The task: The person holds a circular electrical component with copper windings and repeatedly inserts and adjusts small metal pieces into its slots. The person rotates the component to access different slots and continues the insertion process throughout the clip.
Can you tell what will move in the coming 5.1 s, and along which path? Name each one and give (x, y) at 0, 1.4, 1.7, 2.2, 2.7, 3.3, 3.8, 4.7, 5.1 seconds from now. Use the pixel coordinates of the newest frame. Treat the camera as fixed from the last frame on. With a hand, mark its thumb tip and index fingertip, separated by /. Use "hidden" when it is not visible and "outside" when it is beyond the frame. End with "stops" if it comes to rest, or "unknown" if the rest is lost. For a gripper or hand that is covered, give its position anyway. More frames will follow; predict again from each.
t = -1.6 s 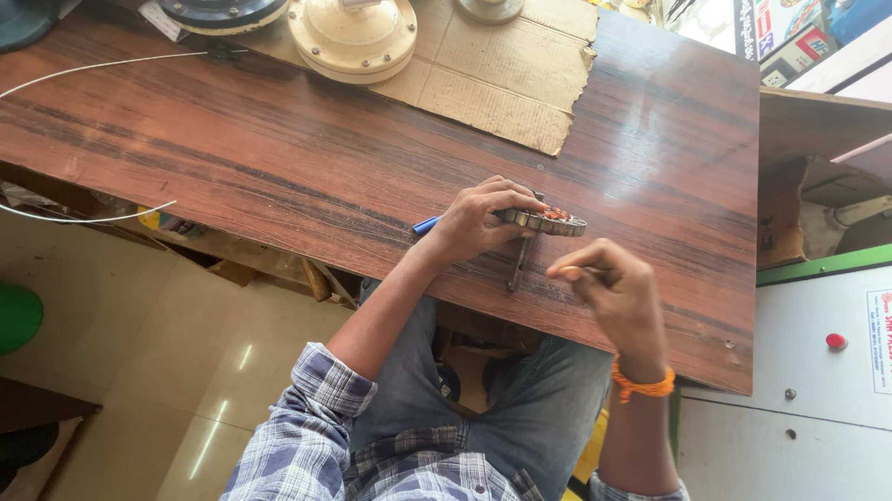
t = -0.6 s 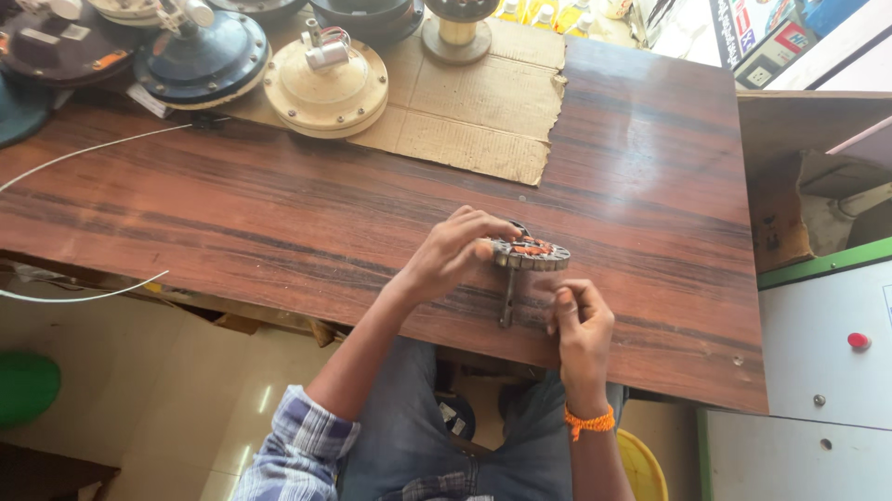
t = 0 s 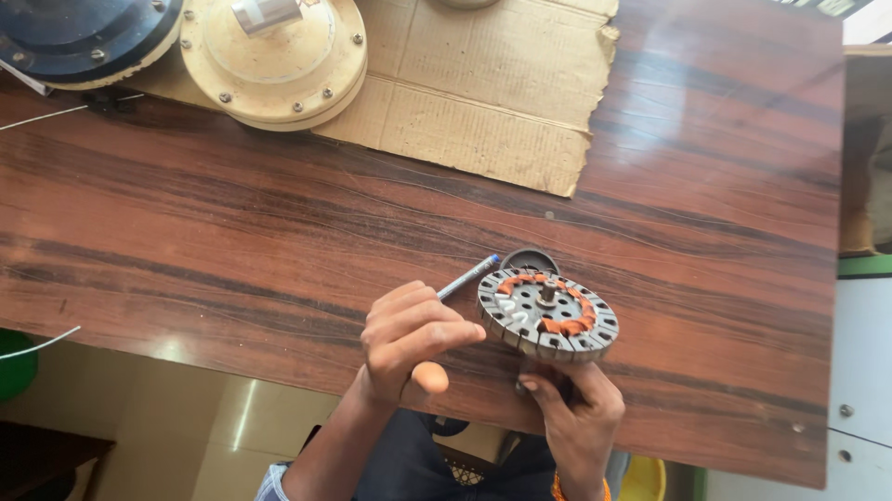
circular stator with copper windings: (548, 312) (537, 296) (535, 287) (530, 278) (550, 280) (559, 298) (558, 298) (530, 279) (549, 280)
left hand: (440, 388)/(473, 330) (508, 345)/(548, 338) (514, 331)/(528, 326) (535, 323)/(532, 321) (542, 296)/(538, 298) (544, 316)/(561, 285) (546, 313)/(560, 277) (536, 324)/(533, 319) (539, 308)/(535, 305)
right hand: (529, 374)/(541, 362) (537, 339)/(534, 333) (552, 346)/(549, 339) (565, 313)/(570, 302) (594, 233)/(600, 229) (622, 315)/(618, 307) (549, 331)/(548, 322) (563, 303)/(562, 290) (574, 243)/(575, 233)

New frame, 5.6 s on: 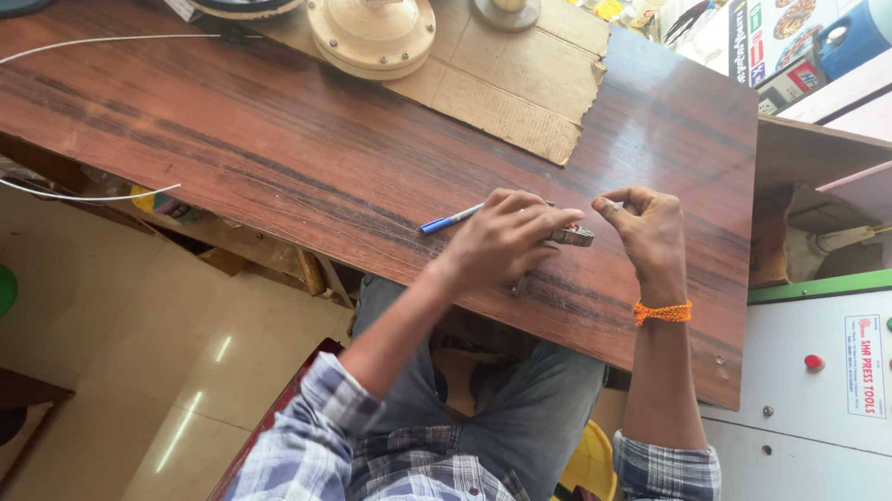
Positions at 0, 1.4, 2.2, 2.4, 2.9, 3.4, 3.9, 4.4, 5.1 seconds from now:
circular stator with copper windings: (557, 231) (541, 222) (545, 221) (548, 221) (550, 230) (550, 228) (550, 228) (550, 227) (537, 219)
left hand: (554, 252)/(567, 216) (516, 269)/(531, 261) (543, 229)/(536, 227) (545, 243)/(535, 235) (546, 248)/(560, 217) (540, 244)/(562, 217) (541, 243)/(567, 217) (542, 240)/(568, 207) (528, 269)/(528, 261)
right hand: (598, 205)/(603, 204) (557, 303)/(557, 294) (568, 194)/(574, 192) (586, 192)/(591, 190) (626, 216)/(626, 213) (560, 266)/(561, 265) (582, 255)/(579, 250) (537, 285)/(533, 281) (558, 248)/(564, 244)

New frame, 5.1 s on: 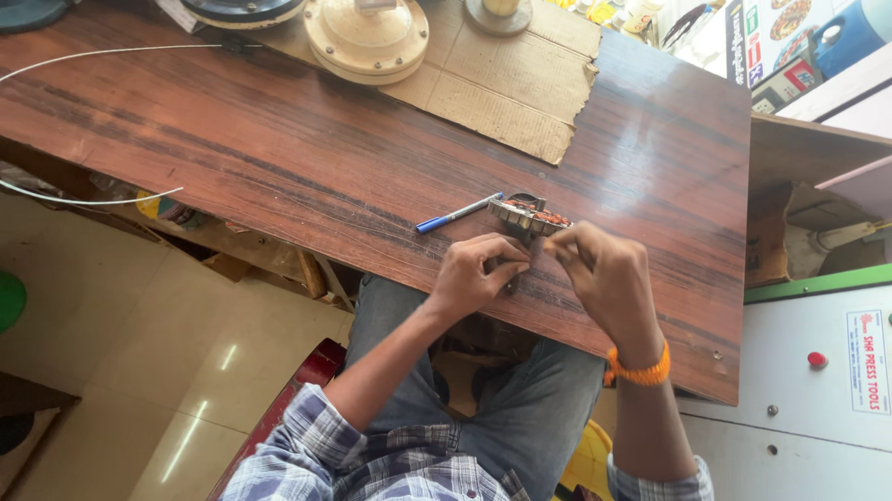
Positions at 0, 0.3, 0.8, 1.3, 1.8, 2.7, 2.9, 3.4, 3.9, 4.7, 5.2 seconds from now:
circular stator with copper windings: (531, 217) (531, 216) (539, 220) (546, 228) (546, 227) (529, 217) (530, 215) (541, 218) (547, 229) (548, 229) (537, 219)
left hand: (523, 267)/(523, 259) (526, 248)/(526, 245) (541, 244)/(536, 234) (535, 243)/(554, 217) (534, 239)/(559, 211) (520, 255)/(518, 248) (526, 251)/(524, 249) (533, 235)/(528, 229) (540, 244)/(558, 216) (516, 260)/(550, 252) (526, 265)/(523, 258)
right hand: (552, 244)/(558, 240) (553, 194)/(556, 192) (591, 196)/(596, 195) (607, 228)/(610, 231) (539, 285)/(536, 281) (561, 236)/(566, 237) (548, 196)/(550, 198) (586, 200)/(589, 198) (607, 233)/(602, 233) (531, 291)/(531, 288) (575, 283)/(576, 279)

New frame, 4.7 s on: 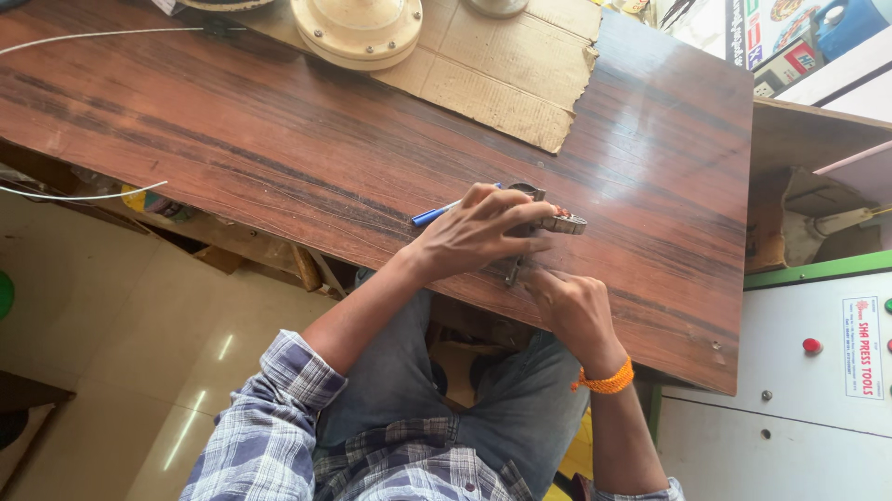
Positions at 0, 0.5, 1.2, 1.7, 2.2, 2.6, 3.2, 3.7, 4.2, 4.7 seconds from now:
circular stator with copper windings: (546, 220) (536, 210) (538, 210) (539, 211) (544, 220) (542, 217) (542, 213) (542, 212) (533, 204) (531, 202)
left hand: (514, 251)/(549, 243) (525, 257)/(521, 250) (526, 246)/(524, 247) (534, 223)/(530, 222) (529, 233)/(554, 201) (529, 229)/(549, 199) (532, 226)/(551, 195) (533, 224)/(552, 194) (510, 247)/(533, 216) (509, 239)/(532, 206)
right hand: (529, 283)/(530, 280) (574, 275)/(576, 272) (565, 180)/(566, 181) (581, 172)/(585, 170) (628, 204)/(632, 202) (576, 240)/(576, 233) (557, 262)/(560, 256) (543, 271)/(539, 269) (537, 263)/(533, 254) (530, 260)/(531, 249)

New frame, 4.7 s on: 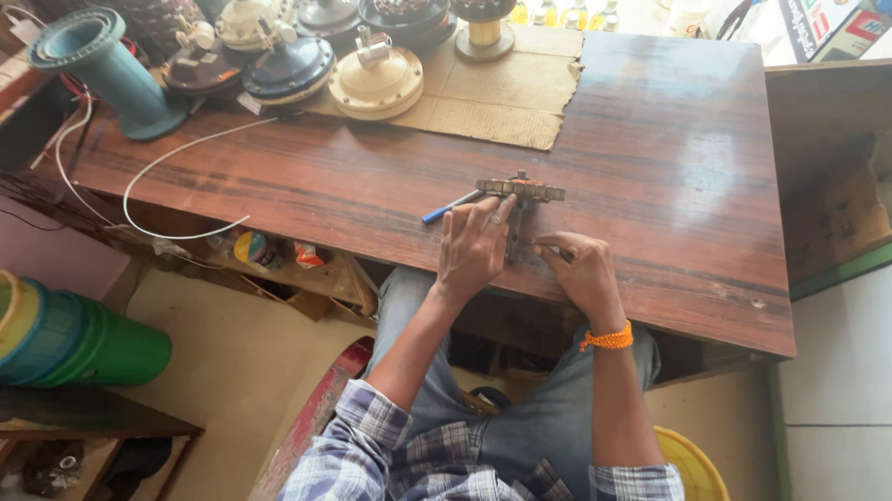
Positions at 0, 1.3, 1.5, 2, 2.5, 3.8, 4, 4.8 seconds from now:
circular stator with copper windings: (521, 189) (535, 209) (526, 197) (541, 204) stops
left hand: (508, 225)/(517, 189) (515, 260)/(538, 234) (503, 246)/(516, 225) (534, 227)/(544, 195) (526, 222)/(541, 159) (533, 218)/(541, 190) (533, 218)/(541, 190) (532, 218)/(531, 189)
right hand: (538, 245)/(538, 237) (548, 268)/(543, 256) (550, 268)/(545, 257) (570, 248)/(575, 237) (571, 247)/(571, 241) (557, 236)/(561, 222) (537, 239)/(546, 225) (540, 247)/(538, 238)

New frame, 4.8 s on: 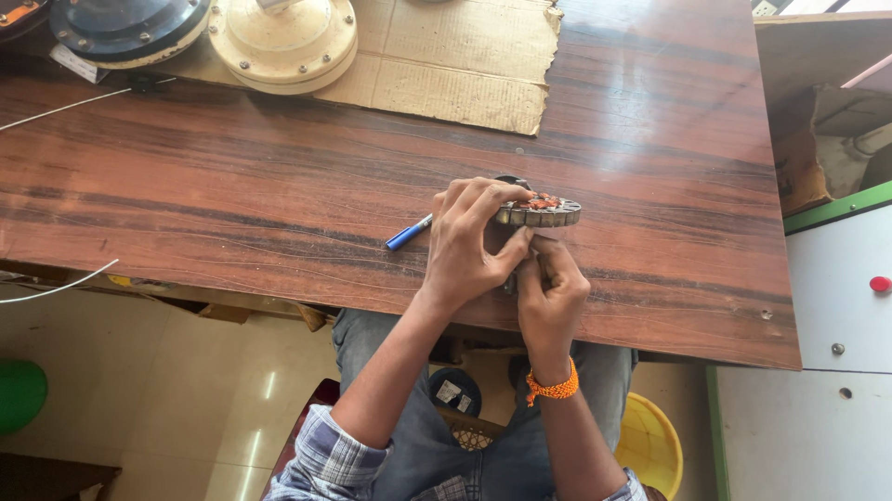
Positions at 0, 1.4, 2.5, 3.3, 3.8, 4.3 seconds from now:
circular stator with copper windings: (535, 210) (529, 206) (519, 197) (531, 191) (535, 190) (553, 204)
left hand: (526, 231)/(525, 197) (524, 231)/(508, 205) (503, 247)/(545, 226) (532, 241)/(527, 231) (527, 215)/(522, 207) (558, 224)/(566, 190)
right hand: (527, 256)/(524, 245) (521, 256)/(519, 251) (538, 241)/(545, 226) (576, 253)/(578, 245) (555, 139)/(560, 132) (628, 158)/(625, 156)

